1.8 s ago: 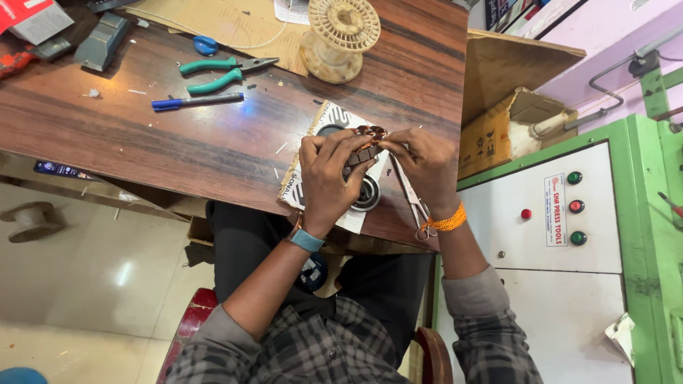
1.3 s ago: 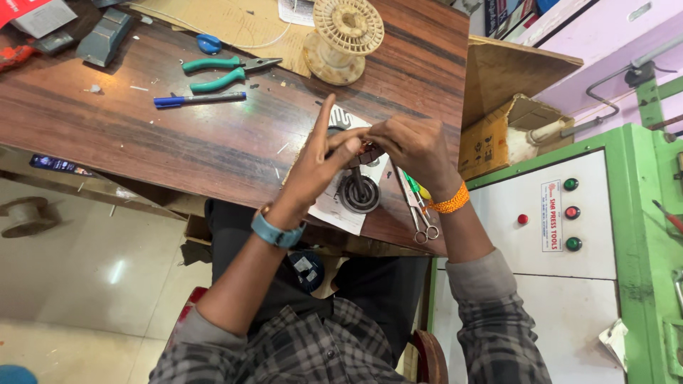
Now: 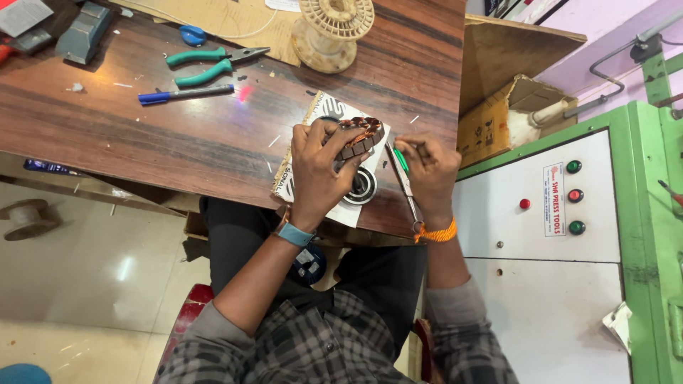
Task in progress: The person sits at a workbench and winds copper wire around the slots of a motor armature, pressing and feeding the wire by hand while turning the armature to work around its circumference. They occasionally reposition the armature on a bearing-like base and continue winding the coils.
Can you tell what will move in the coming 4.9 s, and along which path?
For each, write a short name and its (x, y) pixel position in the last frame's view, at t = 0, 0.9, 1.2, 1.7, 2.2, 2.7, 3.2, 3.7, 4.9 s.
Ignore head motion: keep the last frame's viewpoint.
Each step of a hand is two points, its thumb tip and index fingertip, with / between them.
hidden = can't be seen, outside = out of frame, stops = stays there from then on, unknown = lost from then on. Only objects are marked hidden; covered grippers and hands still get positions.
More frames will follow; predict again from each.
copper-wound motor armature: (357, 140) (344, 135) (354, 136) (357, 138) (356, 140) (354, 139) (352, 138) (357, 135) (356, 140)
thin copper wire strand: (393, 142) (350, 131) (354, 155) (389, 167) (393, 144) (371, 126) (356, 118) (355, 156) (367, 124)
left hand: (365, 159)/(362, 132) (347, 137)/(330, 82) (345, 142)/(351, 131) (371, 158)/(364, 128) (365, 158)/(360, 128) (364, 155)/(357, 129) (347, 134)/(318, 82) (350, 144)/(354, 129) (367, 158)/(362, 129)
right hand: (398, 140)/(402, 137) (350, 128)/(361, 125) (355, 160)/(364, 162) (391, 171)/(395, 172) (399, 141)/(400, 140) (373, 124)/(383, 121) (355, 119)/(367, 114) (356, 160)/(364, 163) (371, 124)/(378, 121)

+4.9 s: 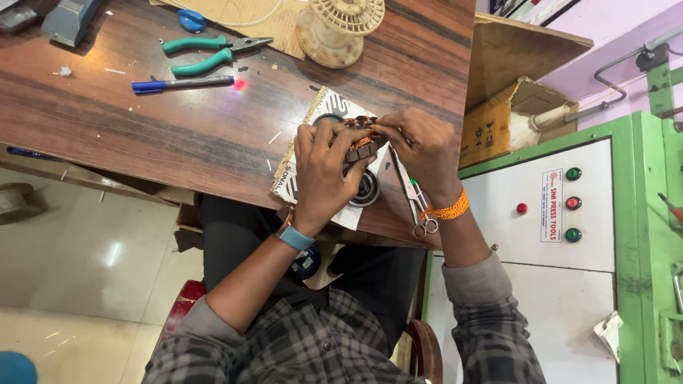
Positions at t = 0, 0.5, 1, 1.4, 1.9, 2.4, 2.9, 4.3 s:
thin copper wire strand: (372, 126) (361, 121) (356, 174) (399, 165) (381, 121) (363, 118) (362, 159) (389, 132)
left hand: (370, 160)/(367, 131) (355, 134)/(330, 79) (361, 140)/(356, 123) (372, 161)/(369, 131) (370, 161)/(367, 131) (353, 131)/(325, 82) (352, 147)/(361, 133) (366, 162)/(363, 133)
right hand: (377, 125)/(384, 123) (364, 118)/(373, 114) (360, 178)/(364, 184) (402, 168)/(404, 172) (385, 121)/(391, 119) (367, 114)/(378, 114) (365, 163)/(370, 165) (391, 132)/(397, 131)

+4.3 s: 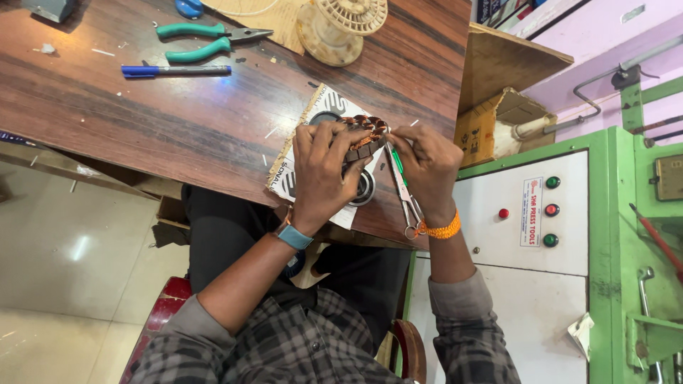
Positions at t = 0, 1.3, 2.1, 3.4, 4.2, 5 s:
thin copper wire strand: (388, 132) (370, 180) (386, 132) (378, 179) (378, 131) (364, 165)
left hand: (364, 161)/(363, 132) (373, 167)/(370, 121) (360, 161)/(366, 129) (377, 166)/(375, 132) (374, 166)/(368, 128) (358, 144)/(364, 131)
right hand: (390, 133)/(396, 132) (370, 181)/(372, 183) (386, 132)/(399, 136) (377, 179)/(379, 182) (380, 129)/(389, 127) (365, 168)/(370, 171)

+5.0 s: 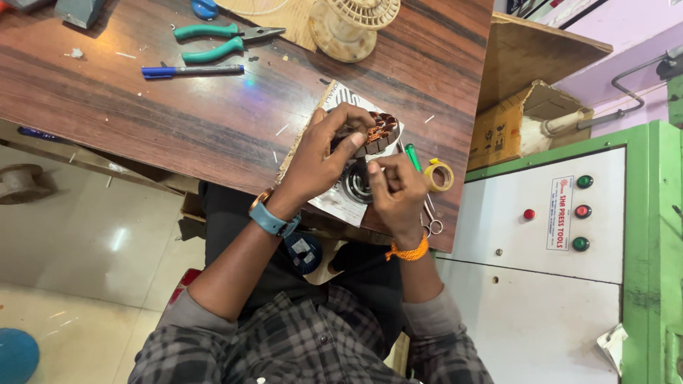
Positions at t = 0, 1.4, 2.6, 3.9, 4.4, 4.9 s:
thin copper wire strand: (369, 160) (373, 113) (400, 153) (368, 158) (392, 165) (384, 138)
left hand: (361, 138)/(368, 125) (382, 163)/(349, 89) (376, 157)/(375, 126) (362, 138)/(368, 113) (379, 158)/(381, 123) (371, 158)/(368, 127)
right hand: (371, 163)/(376, 166) (373, 112)/(384, 110) (402, 156)/(404, 154) (369, 160)/(380, 162) (394, 168)/(395, 164) (385, 139)/(395, 137)

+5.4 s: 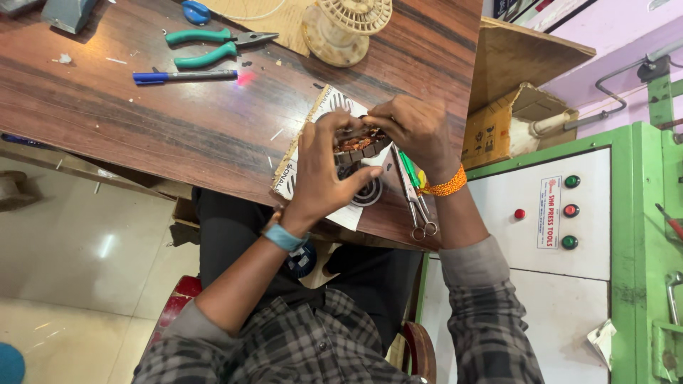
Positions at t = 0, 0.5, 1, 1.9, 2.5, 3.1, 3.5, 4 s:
thin copper wire strand: (365, 117) (365, 160) (373, 186) (371, 123) (368, 152) (374, 181) (406, 151) (379, 120)
left hand: (380, 172)/(348, 120) (358, 145)/(362, 114) (379, 168)/(376, 127) (380, 167)/(366, 134) (359, 145)/(356, 108) (382, 176)/(373, 126) (375, 161)/(372, 134) (384, 168)/(354, 101)
right hand: (365, 117)/(378, 114) (367, 161)/(376, 159) (375, 185)/(378, 189) (373, 123)/(384, 122) (370, 156)/(377, 150) (376, 181)/(380, 183) (410, 151)/(416, 153) (379, 119)/(396, 123)

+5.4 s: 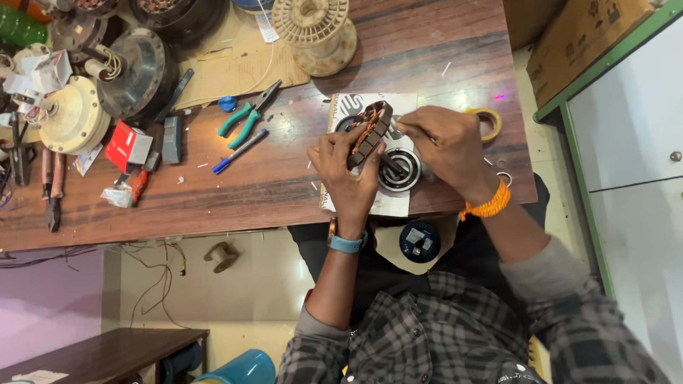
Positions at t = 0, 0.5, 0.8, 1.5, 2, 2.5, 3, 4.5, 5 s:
thin copper wire strand: (395, 124) (368, 115) (346, 101) (381, 164) (400, 114) (359, 102) (368, 147) (358, 111) (383, 154)
left hand: (383, 147)/(365, 126) (383, 143)/(364, 125) (348, 142)/(315, 98) (356, 137)/(351, 125) (383, 140)/(365, 115) (378, 140)/(317, 95) (356, 137)/(332, 105) (343, 126)/(321, 90) (364, 139)/(360, 122)
right hand: (397, 124)/(401, 121) (375, 120)/(381, 114) (350, 116)/(364, 102) (386, 166)/(392, 167) (404, 114)/(409, 111) (364, 107)/(367, 99) (369, 150)/(378, 145) (360, 111)/(372, 104) (389, 157)/(394, 158)

